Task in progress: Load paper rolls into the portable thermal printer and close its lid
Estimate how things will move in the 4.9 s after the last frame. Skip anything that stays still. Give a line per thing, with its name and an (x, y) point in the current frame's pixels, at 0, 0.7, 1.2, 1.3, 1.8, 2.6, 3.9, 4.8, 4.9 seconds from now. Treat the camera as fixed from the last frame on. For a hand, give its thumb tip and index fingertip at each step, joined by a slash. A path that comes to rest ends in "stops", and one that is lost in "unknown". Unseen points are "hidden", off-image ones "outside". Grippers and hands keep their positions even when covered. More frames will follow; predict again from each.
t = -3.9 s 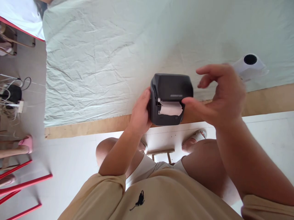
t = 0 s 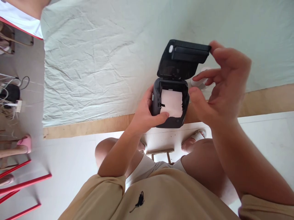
white paper roll with narrow core: (201, 78) (201, 78) (201, 78) (201, 78) (201, 78) (201, 78) (202, 79) (202, 86) (178, 91)
white paper roll with wide black core: (172, 101) (170, 114) (167, 111) (167, 111) (174, 98) (251, 65) (235, 65) stops
left hand: (172, 113)/(161, 84) (163, 97)/(163, 87) (152, 84)/(155, 99) (150, 84)/(156, 96) (160, 87)/(167, 91) (161, 84)/(166, 89) (161, 85)/(165, 90) (162, 91)/(165, 89) (163, 92)/(165, 88)
right hand: (196, 90)/(205, 61) (175, 100)/(184, 74) (174, 110)/(181, 81) (174, 110)/(182, 82) (183, 89)/(180, 93) (216, 75)/(227, 65) (192, 85)/(196, 68) (190, 95)/(205, 77) (181, 92)/(180, 93)

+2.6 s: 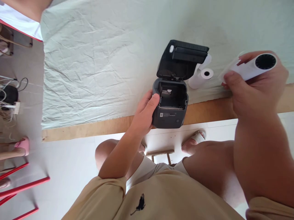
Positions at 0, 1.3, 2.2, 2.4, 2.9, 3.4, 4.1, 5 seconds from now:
white paper roll with narrow core: (201, 78) (202, 81) (204, 89) (179, 93) (172, 101) (173, 115) (171, 114) (176, 97)
white paper roll with wide black core: (250, 67) (235, 67) stops
left hand: (162, 85)/(166, 91) (162, 87)/(165, 92) (162, 92)/(165, 90) (164, 94)/(165, 89) (171, 109)/(160, 84) (171, 115)/(160, 84) (145, 87)/(161, 90) (163, 93)/(167, 92)
right hand: (215, 76)/(226, 66) (192, 87)/(196, 69) (191, 96)/(206, 79) (181, 94)/(180, 94) (189, 101)/(189, 97) (179, 103)/(179, 78) unknown

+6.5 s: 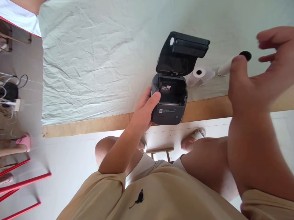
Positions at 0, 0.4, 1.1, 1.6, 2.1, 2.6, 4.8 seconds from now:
white paper roll with wide black core: (231, 64) (230, 64) (177, 90) (171, 97) (170, 112) (171, 111) hidden
left hand: (160, 87)/(164, 88) (160, 87)/(164, 89) (160, 87)/(163, 90) (172, 103)/(160, 83) (166, 98)/(159, 84) (164, 89)/(162, 85) (157, 84)/(165, 86)
right hand: (219, 66)/(236, 47) (216, 78)/(229, 54) (182, 90)/(176, 92) (192, 86)/(194, 80) (176, 96)/(199, 101) (173, 97)/(195, 101) unknown

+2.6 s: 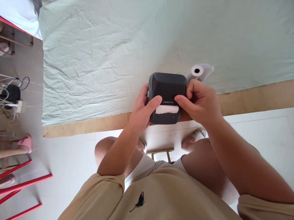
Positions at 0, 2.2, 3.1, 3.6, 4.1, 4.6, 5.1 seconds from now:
white paper roll with narrow core: (194, 73) (194, 73) (196, 76) (198, 76) (195, 77) (173, 86) (167, 97)
white paper roll with wide black core: (167, 109) hidden (230, 59) stops
left hand: (162, 87)/(160, 84) (155, 83)/(163, 85) (152, 84)/(164, 85) (153, 84)/(163, 85) (154, 83)/(162, 84) (162, 90)/(163, 83) (166, 101)/(163, 86)

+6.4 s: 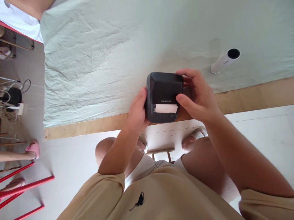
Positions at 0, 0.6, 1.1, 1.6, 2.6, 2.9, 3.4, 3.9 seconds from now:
white paper roll with narrow core: (166, 108) (167, 94) (168, 94) (204, 67) (192, 73) stops
white paper roll with wide black core: (226, 61) (226, 61) (226, 61) (226, 61) (225, 56) (173, 85) (164, 94) (167, 107)
left hand: (145, 83)/(153, 89) (154, 88)/(160, 90) (157, 87)/(161, 88) (156, 85)/(157, 84) (157, 86)/(157, 84) (155, 86)/(157, 83) (166, 101)/(158, 86) (167, 110)/(157, 83)

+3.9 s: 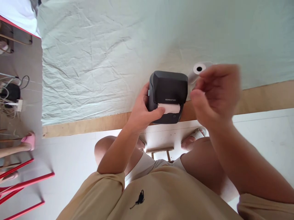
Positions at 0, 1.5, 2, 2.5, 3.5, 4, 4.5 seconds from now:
black portable thermal printer: (168, 98) (179, 89) (178, 88) (176, 91) (171, 94) (172, 93) (170, 92)
white paper roll with wide black core: (169, 108) (173, 112) (172, 111) (171, 112) (170, 108) (173, 91) hidden
right hand: (190, 93)/(192, 77) (174, 97)/(187, 62) (181, 100)/(184, 65) (177, 106)/(182, 66) (174, 102)/(185, 73) (181, 85)/(178, 85) unknown

